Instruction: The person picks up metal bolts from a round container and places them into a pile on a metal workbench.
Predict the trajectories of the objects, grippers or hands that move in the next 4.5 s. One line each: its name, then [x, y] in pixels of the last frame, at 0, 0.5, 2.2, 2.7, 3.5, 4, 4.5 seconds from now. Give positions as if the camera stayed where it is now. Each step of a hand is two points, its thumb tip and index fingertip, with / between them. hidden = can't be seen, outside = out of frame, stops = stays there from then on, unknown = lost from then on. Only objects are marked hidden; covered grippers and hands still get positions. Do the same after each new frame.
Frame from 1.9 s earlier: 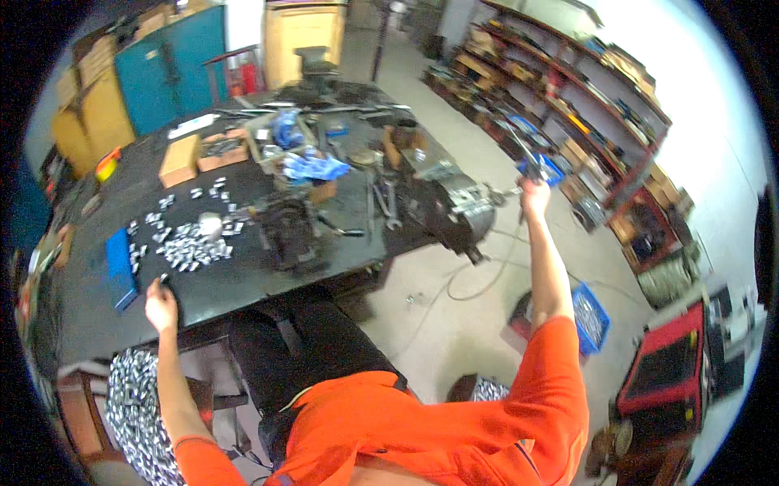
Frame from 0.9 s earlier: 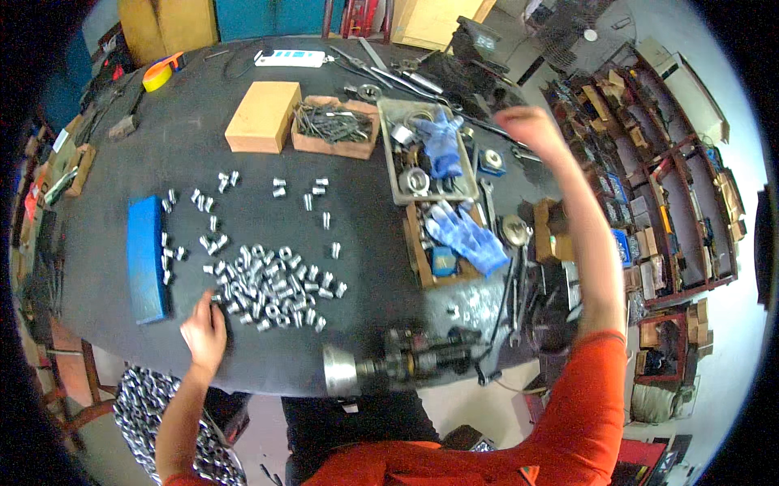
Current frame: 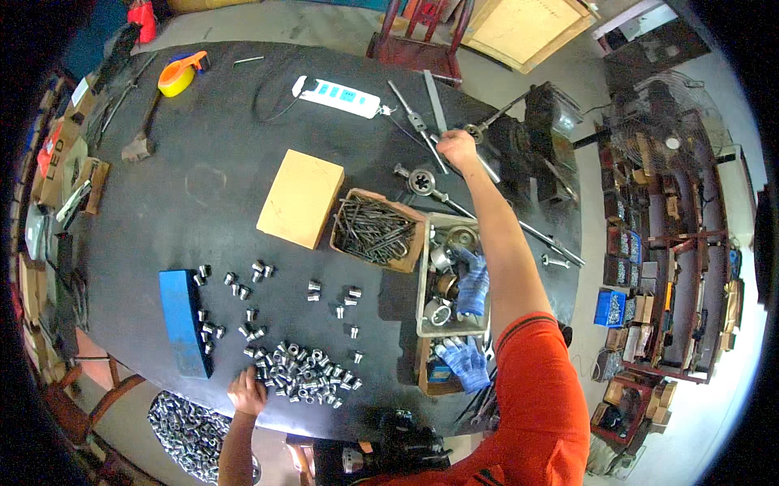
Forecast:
large flat metal file: [435, 103] [436, 99] [386, 122] [321, 390] [309, 429] [298, 425] [316, 420]
small silver metal fitting: hidden hidden hidden [262, 363] [278, 415] hidden hidden
left hand: [257, 383]/[249, 365] [260, 389]/[251, 371] [258, 382]/[252, 366] [259, 372]/[254, 356] [286, 419]/[275, 408] [297, 416]/[292, 406] [295, 411]/[290, 404]
right hand: [443, 146]/[445, 141] [429, 133]/[442, 123] [387, 122]/[389, 125] [387, 382]/[373, 380] [347, 428]/[340, 430] [343, 434]/[349, 425] [405, 415]/[394, 408]

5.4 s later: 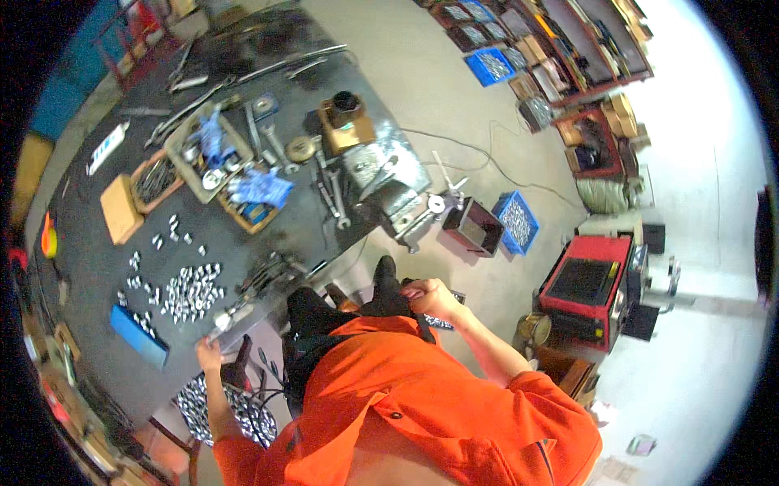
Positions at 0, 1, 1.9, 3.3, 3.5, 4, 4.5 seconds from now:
small silver metal fitting: hidden hidden hidden [425, 14] outside outside outside
left hand: [218, 336]/[213, 331] [394, 283]/[385, 279] [460, 181]/[446, 181] [430, 16]/[425, 15] [413, 6]/[407, 5] outside outside
right hand: [410, 300]/[405, 290] [495, 291]/[492, 290] [510, 155]/[509, 154] outside outside outside outside

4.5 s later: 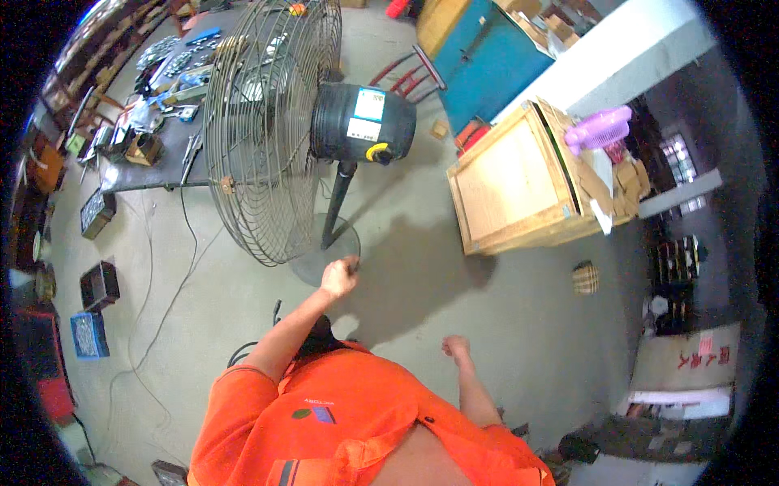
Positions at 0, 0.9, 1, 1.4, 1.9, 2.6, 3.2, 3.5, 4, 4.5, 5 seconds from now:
small silver metal fitting: [353, 266] hidden hidden hidden hidden hidden hidden [322, 305] [287, 392] hidden hidden
left hand: [351, 273]/[355, 258] [352, 177]/[348, 175] [350, 178]/[345, 176] [345, 178]/[342, 178] [344, 176]/[343, 175] [340, 178]/[343, 177] [342, 188]/[331, 180] [328, 310]/[322, 302] [291, 398]/[285, 389] [242, 442]/[239, 437] [161, 433]/[162, 430]
right hand: [443, 337]/[441, 338] [467, 253]/[465, 256] [463, 236]/[460, 239] [455, 257]/[450, 257] [459, 259]/[455, 261] [461, 258]/[459, 259] [465, 265]/[464, 266] [450, 266]/[453, 268] [383, 277]/[383, 281] [296, 303]/[299, 304] [154, 290]/[156, 291]

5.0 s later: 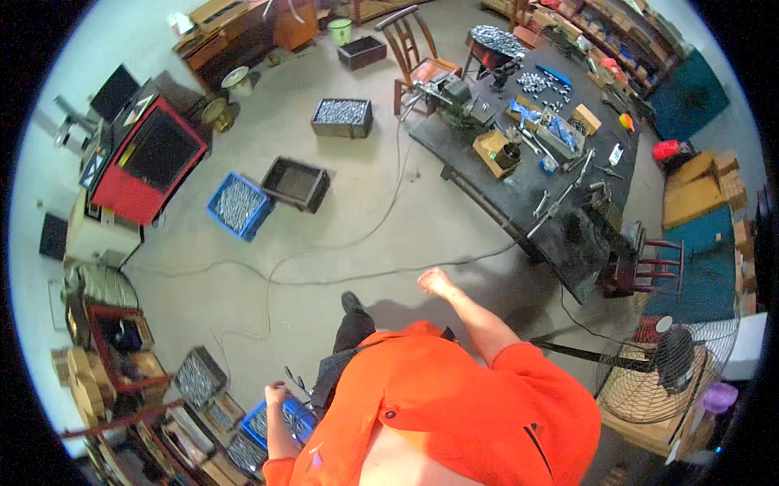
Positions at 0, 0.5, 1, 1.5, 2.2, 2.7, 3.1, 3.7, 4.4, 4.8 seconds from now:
silver air blow gun: hidden hidden [419, 112] [419, 112] [413, 110] [407, 101] [451, 66] [465, 68] stops
wooden chair with slatted back: [426, 73] [426, 73] [426, 73] [426, 73] [426, 73] [426, 73] [426, 73] [426, 73] [441, 70] [447, 69]
left hand: [286, 387]/[286, 382] [264, 204]/[268, 201] [256, 153]/[260, 154] [341, 57]/[344, 59] [413, 52]/[414, 56] [452, 56]/[454, 60] [489, 69]/[489, 73] [469, 74]/[470, 77] [460, 81]/[457, 81] [449, 89]/[447, 92]
right hand: [423, 288]/[423, 289] [422, 261]/[423, 261] [387, 117]/[387, 116] [396, 109]/[399, 111] [400, 106]/[411, 113] [403, 98]/[415, 107] [437, 53]/[448, 56] [459, 69]/[462, 68] [440, 120]/[439, 124] [427, 123]/[427, 119]

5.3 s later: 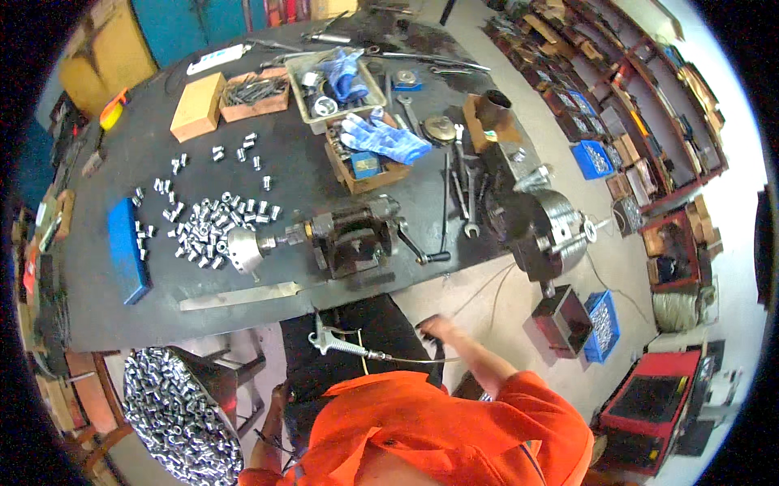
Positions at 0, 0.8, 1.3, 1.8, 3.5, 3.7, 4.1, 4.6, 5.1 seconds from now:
silver air blow gun: [330, 341] [337, 350] [329, 378] stops
thin round metal file: [460, 185] [450, 157] [452, 170] [413, 180] [349, 323] [370, 301] [358, 300] [344, 307] [356, 316]
silver cylindrical plug gauge: hidden [462, 177] [470, 183] hidden [316, 365] [352, 337] [336, 340] [319, 342] [323, 344]
small silver metal fitting: hidden hidden hidden hidden hidden hidden [198, 430] [202, 429] [243, 419]
left hand: [292, 385]/[293, 390] [320, 352]/[333, 337] [308, 374]/[314, 361] [353, 355]/[358, 340] [287, 400]/[282, 390] [204, 430]/[199, 422] [204, 429]/[200, 436] [207, 430]/[202, 430] [237, 420]/[244, 414]
right hand: [422, 328]/[419, 332] [441, 201]/[449, 194] [468, 187]/[455, 189] [422, 204]/[425, 197] [338, 381]/[351, 378] [359, 366]/[381, 363] [353, 370]/[369, 367] [339, 365]/[351, 363] [346, 368]/[352, 369]

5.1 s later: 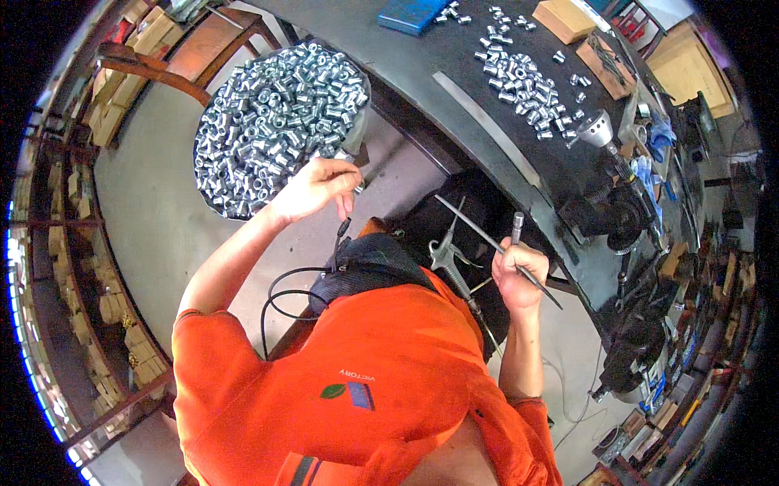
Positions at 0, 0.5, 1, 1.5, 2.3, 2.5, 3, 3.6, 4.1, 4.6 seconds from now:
thin round metal file: [499, 249] [488, 255] [488, 261] [487, 262] [485, 261] [485, 261] [483, 262] [493, 275] [476, 252] [525, 270]
silver cylindrical plug gauge: [516, 233] [499, 239] [499, 243] [498, 243] [494, 243] [493, 243] [491, 243] [487, 241] [471, 237] [539, 257]
small silver metal fitting: [358, 187] [318, 221] [313, 235] hidden hidden hidden hidden [450, 205] [463, 213] [452, 189]
left hand: [357, 180]/[361, 186] [312, 210]/[318, 221] [315, 226]/[321, 238] [320, 234]/[327, 244] [325, 236]/[331, 244] [325, 237]/[331, 244] [292, 236]/[298, 244] [445, 180]/[459, 215] [472, 223]/[473, 218] [450, 194]/[460, 180]
right hand: [498, 267]/[509, 274] [486, 272]/[497, 277] [486, 275]/[495, 281] [484, 275]/[494, 281] [482, 276]/[491, 281] [482, 278]/[491, 281] [483, 273]/[490, 279] [477, 291]/[497, 285] [462, 276]/[477, 272] [511, 297]/[534, 299]

